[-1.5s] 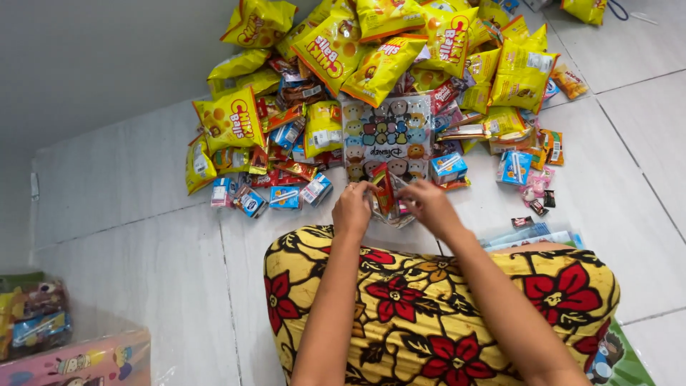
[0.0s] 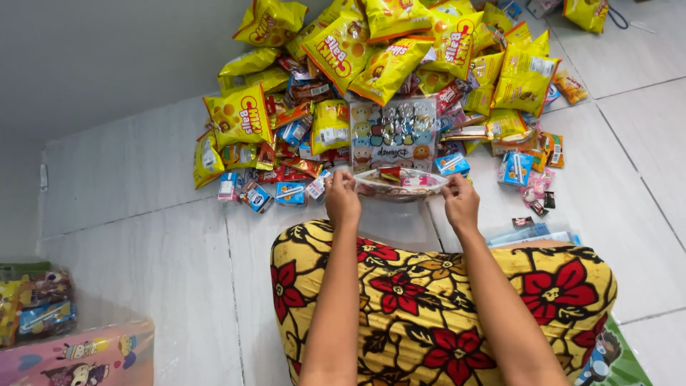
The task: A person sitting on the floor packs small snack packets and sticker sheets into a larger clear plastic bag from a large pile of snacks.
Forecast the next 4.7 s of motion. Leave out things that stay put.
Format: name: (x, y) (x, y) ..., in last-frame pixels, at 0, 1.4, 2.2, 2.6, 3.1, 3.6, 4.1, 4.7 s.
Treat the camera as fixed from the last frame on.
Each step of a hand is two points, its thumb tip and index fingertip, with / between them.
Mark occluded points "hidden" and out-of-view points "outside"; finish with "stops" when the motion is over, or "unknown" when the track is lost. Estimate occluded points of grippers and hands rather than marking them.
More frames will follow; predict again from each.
clear Disney Tsum Tsum plastic bag: (393, 148) (399, 187) (390, 135) (356, 110) (337, 92) (335, 91) (309, 93) (378, 86)
left hand: (353, 179)/(351, 180) (325, 143)/(331, 147) (383, 204)/(351, 175) (388, 174)/(352, 172) (369, 161)/(365, 156) (375, 168)/(372, 148) (361, 163)/(357, 144) (382, 171)/(377, 156)
right hand: (443, 188)/(445, 184) (487, 136)/(491, 141) (402, 222)/(416, 199) (411, 189)/(422, 168) (406, 179)/(418, 153) (395, 168)/(404, 145) (415, 139)/(417, 143) (420, 194)/(422, 174)

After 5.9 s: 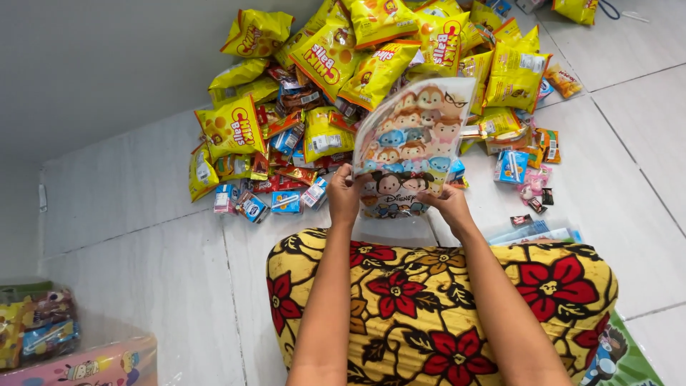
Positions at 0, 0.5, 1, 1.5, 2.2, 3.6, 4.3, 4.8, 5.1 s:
clear Disney Tsum Tsum plastic bag: (407, 148) (412, 147) (417, 145) (415, 143) (379, 126) (416, 146) (400, 178) (394, 194) (397, 189)
yellow Chiki Balls snack packet: (327, 133) (327, 133) (327, 133) (327, 133) (327, 133) (328, 133) (308, 169) (312, 185) (308, 198)
left hand: (374, 173)/(365, 174) (369, 172)/(367, 180) (359, 166)/(366, 173) (380, 208)/(367, 191) (398, 199)/(372, 188) (321, 144)/(315, 142) (296, 181)/(290, 170) (296, 199)/(283, 186) (291, 211)/(284, 196)
right hand: (420, 201)/(425, 191) (430, 187)/(434, 184) (443, 180)/(449, 183) (412, 216)/(422, 197) (401, 209)/(410, 186) (450, 180)/(471, 179) (475, 144)/(484, 136) (480, 128)/(478, 140) (466, 155)/(473, 137)

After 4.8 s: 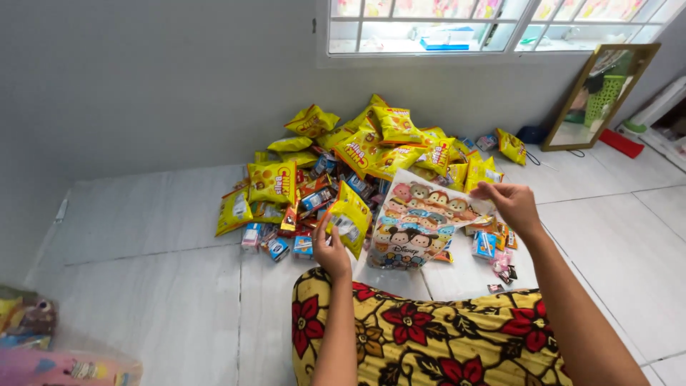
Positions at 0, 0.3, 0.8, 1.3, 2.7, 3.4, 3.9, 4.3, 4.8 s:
clear Disney Tsum Tsum plastic bag: (418, 223) (417, 223) (420, 230) (433, 228) (428, 212) (427, 212) (429, 211) (426, 214) (432, 217)
yellow Chiki Balls snack packet: (348, 218) (347, 227) (356, 171) (439, 145) (468, 83) (486, 101) (498, 110) (502, 122) (488, 144)
left hand: (334, 227)/(328, 213) (331, 234)/(331, 218) (312, 191)/(307, 173) (361, 150)/(360, 140) (398, 84)/(389, 98) (415, 94)/(409, 107) (429, 97)/(423, 111) (441, 106)/(432, 117) (446, 136)/(445, 139)
right hand: (477, 183)/(473, 194) (466, 203)/(469, 194) (461, 213)/(460, 196) (460, 163)/(459, 163) (463, 188)/(466, 179) (460, 188)/(459, 191) (458, 198)/(465, 204) (460, 215)/(466, 207) (482, 195)/(482, 190)

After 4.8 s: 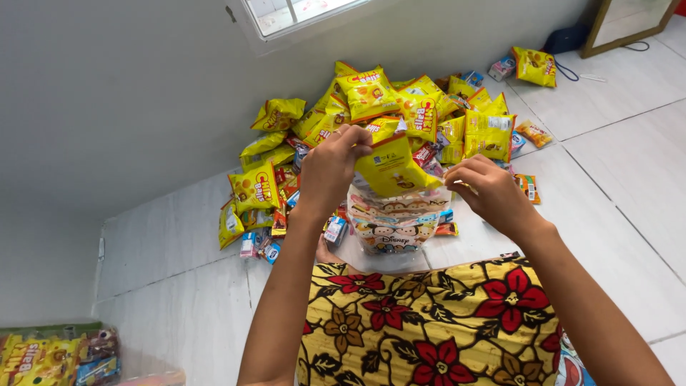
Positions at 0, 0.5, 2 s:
yellow Chiki Balls snack packet: (391, 172) (396, 191) hidden
left hand: (370, 144)/(372, 147) (394, 169)/(390, 171) (374, 231)/(368, 225)
right hand: (447, 188)/(444, 184) (447, 180)/(442, 178) (415, 226)/(426, 227)

